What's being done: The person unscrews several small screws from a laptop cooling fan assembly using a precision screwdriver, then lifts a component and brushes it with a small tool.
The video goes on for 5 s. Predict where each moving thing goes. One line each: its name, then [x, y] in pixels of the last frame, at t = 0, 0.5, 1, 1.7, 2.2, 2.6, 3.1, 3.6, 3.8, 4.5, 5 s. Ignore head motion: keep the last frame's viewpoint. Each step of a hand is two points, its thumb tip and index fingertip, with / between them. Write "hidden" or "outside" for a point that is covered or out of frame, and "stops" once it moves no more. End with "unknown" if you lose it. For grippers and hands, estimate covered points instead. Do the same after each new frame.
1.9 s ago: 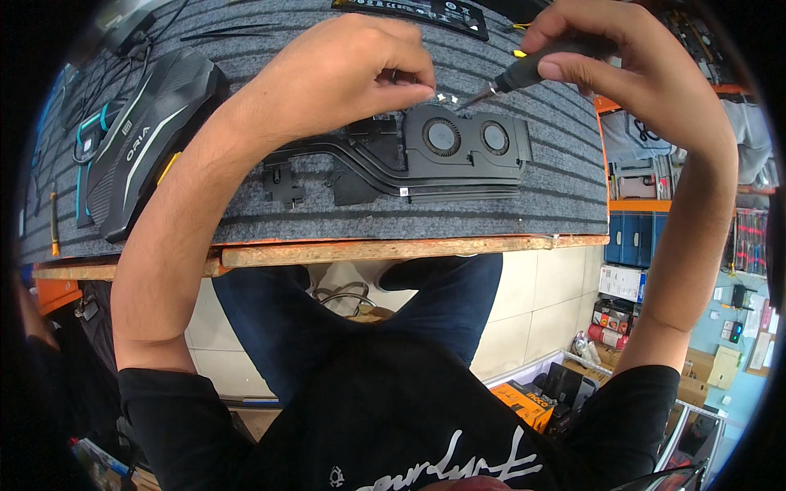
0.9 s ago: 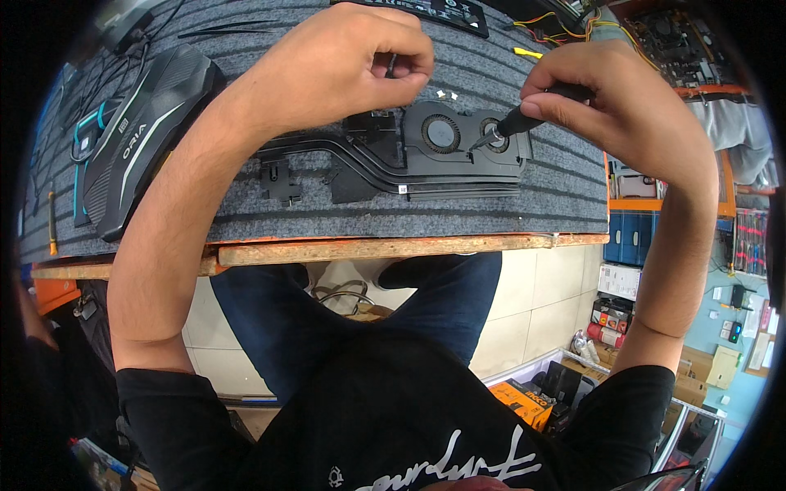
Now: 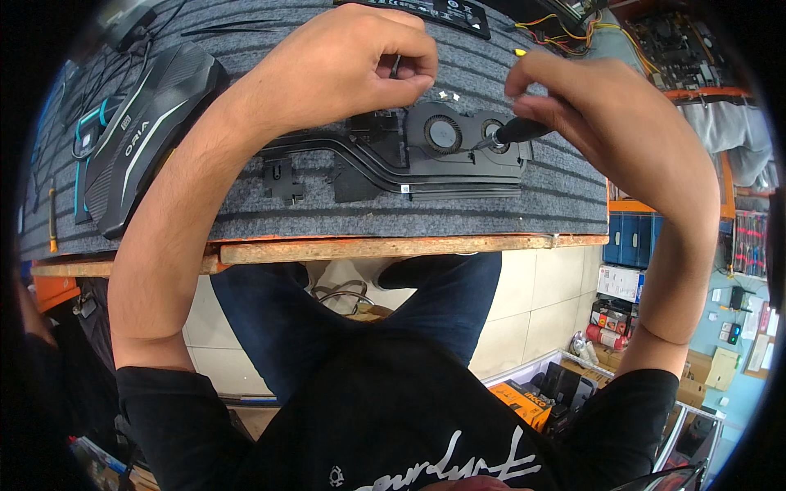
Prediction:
black precision screwdriver: [522, 129] [517, 123] [524, 118] [528, 101] [531, 68] [544, 33] [553, 53] stops
left hand: [424, 86]/[421, 75] [424, 84]/[421, 72] [421, 88]/[419, 77] [416, 98]/[418, 86] [422, 109]/[432, 96] [403, 60]/[398, 50] outside outside outside outside outside
right hand: [534, 121]/[525, 97] [533, 114]/[528, 104] [543, 119]/[535, 101] [545, 127]/[531, 95] [560, 96]/[542, 57] [563, 63]/[552, 18] [561, 65]/[560, 47] [559, 72]/[559, 56] stops

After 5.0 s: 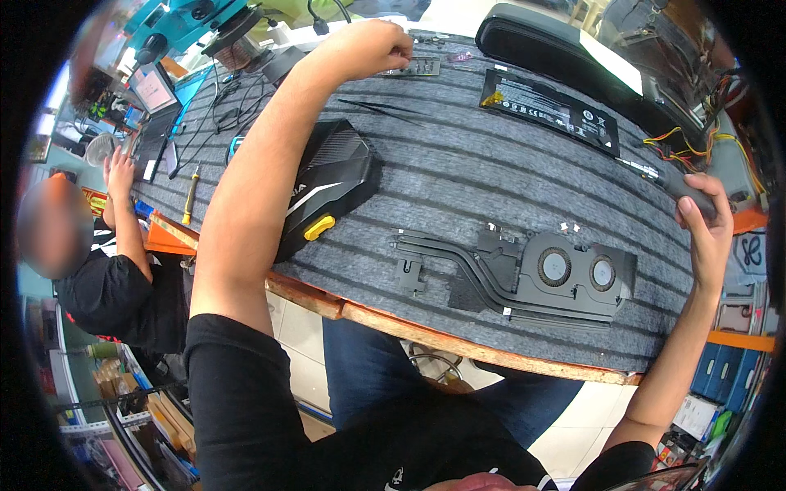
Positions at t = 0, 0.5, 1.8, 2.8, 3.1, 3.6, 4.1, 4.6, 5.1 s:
black precision screwdriver: [673, 183] [676, 187] [677, 189] [700, 206] [700, 206] [695, 210] [655, 240] [606, 188] [638, 204]
left hand: [402, 63]/[403, 56] [405, 68]/[406, 61] [407, 46]/[408, 39] [413, 68]/[408, 62] [415, 67]/[408, 62] [401, 54]/[396, 49] [412, 35]/[410, 26] [539, 230]/[549, 202] [508, 300]/[553, 225]
right hand: [682, 199]/[685, 181] [682, 200]/[686, 182] [684, 200]/[689, 178] [719, 209]/[706, 181] [720, 208]/[706, 180] [715, 210]/[699, 183] [654, 253]/[667, 177] [597, 209]/[654, 111] [633, 208]/[682, 145]

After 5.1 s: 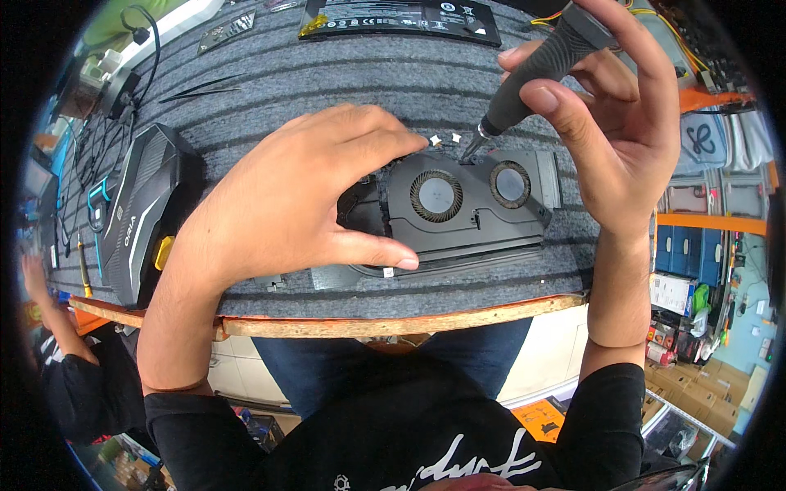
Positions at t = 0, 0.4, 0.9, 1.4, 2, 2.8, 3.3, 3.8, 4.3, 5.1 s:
black precision screwdriver: [531, 81] [517, 82] [534, 98] [514, 87] [524, 85] [514, 92] [516, 83] [522, 84] [539, 78] [523, 79]
left hand: [390, 257]/[417, 144] [386, 271]/[409, 150] [389, 280]/[413, 155] [393, 281]/[413, 157] [394, 277]/[418, 157] [395, 279]/[416, 155] [397, 276]/[415, 156] [408, 264]/[417, 155] [410, 213]/[414, 156] [402, 234]/[406, 158]
right hand: [525, 89]/outside [507, 94]/outside [487, 125]/[576, 13] [487, 119]/[536, 6] [486, 134]/outside [496, 101]/outside [502, 104]/outside [495, 94]/outside [499, 91]/outside [496, 104]/outside

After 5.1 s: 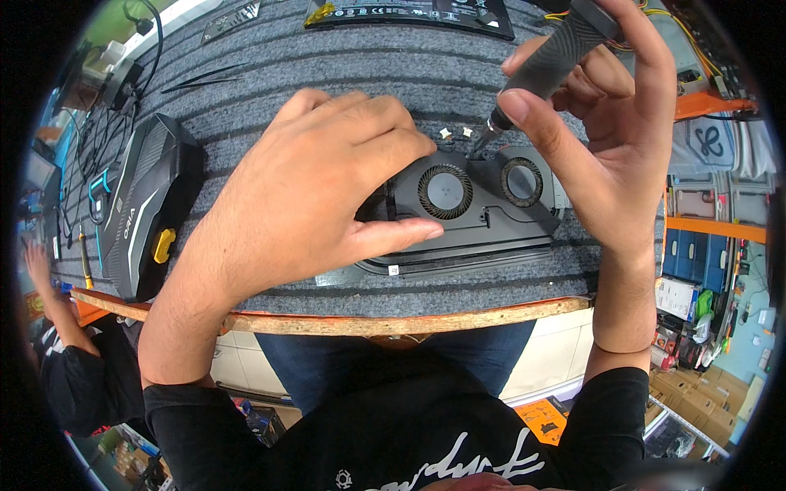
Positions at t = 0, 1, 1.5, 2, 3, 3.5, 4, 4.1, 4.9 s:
black precision screwdriver: [542, 74] [553, 80] [542, 79] [535, 78] [544, 80] [542, 82] [527, 91] [529, 93] [590, 58]
left hand: [410, 231]/[416, 151] [411, 242]/[415, 155] [408, 242]/[413, 156] [407, 242]/[410, 156] [407, 242]/[413, 154] [408, 245]/[412, 156] [406, 243]/[408, 157] [407, 244]/[410, 156] [462, 161]/[454, 141]
right hand: [513, 98]/outside [502, 92]/outside [503, 91]/outside [498, 103]/outside [497, 91]/outside [495, 105]/outside stops

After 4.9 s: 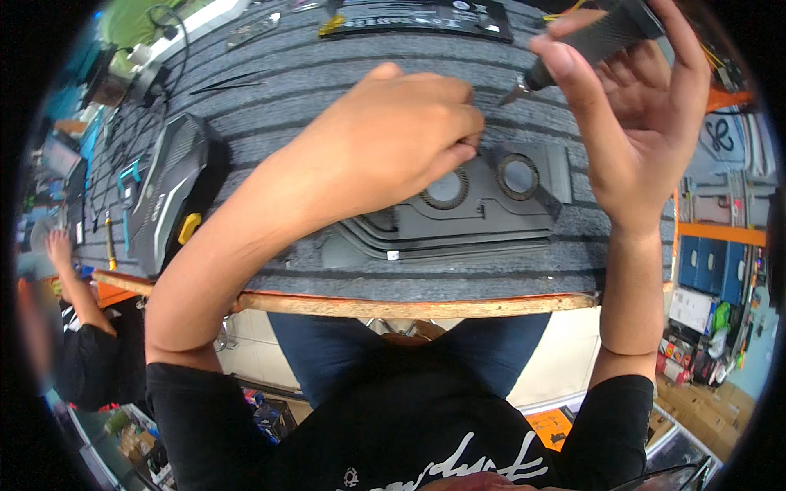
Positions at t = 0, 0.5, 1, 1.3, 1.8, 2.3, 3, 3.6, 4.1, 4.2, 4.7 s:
black precision screwdriver: [575, 52] [599, 56] [597, 62] [597, 61] [595, 59] [594, 62] [477, 21] [457, 56] [455, 60] [455, 64] [404, 85]
left hand: [467, 157]/[460, 139] outside/[231, 1] [248, 26]/[245, 27] [243, 24]/[241, 24] [243, 20]/[254, 17] [235, 23]/[249, 23] [390, 112]/[398, 79] [387, 158]/[400, 135] [391, 164]/[401, 141] [394, 178]/[398, 141] [403, 240]/[399, 124]
right hand: [568, 53]/outside [573, 65]/outside [579, 69]/outside [579, 68]/outside [579, 68]/outside [580, 69]/outside [472, 56]/outside [438, 95]/outside [426, 89]/outside [426, 95]/outside [435, 96]/[409, 22]

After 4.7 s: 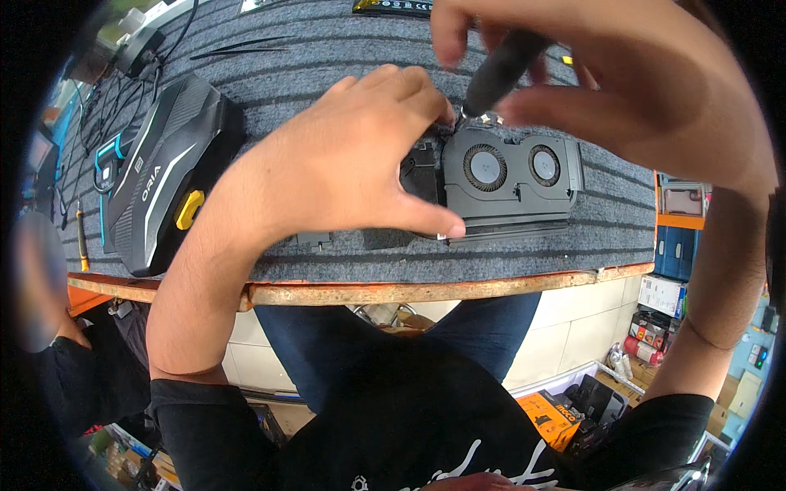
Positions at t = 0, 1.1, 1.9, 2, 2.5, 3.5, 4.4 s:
black precision screwdriver: [497, 75] [513, 87] [603, 42] [619, 78] [593, 87] [623, 80] [528, 121]
left hand: [440, 223]/[440, 110] [412, 135]/[429, 106] [392, 32]/[384, 14] outside outside outside [452, 186]/[444, 158]
right hand: [526, 91]/[512, 23] [526, 110]/[514, 61] [620, 70]/[611, 35] [614, 94]/[607, 64] [601, 100]/[599, 80] [642, 89]/[651, 42] [513, 149]/[565, 22]

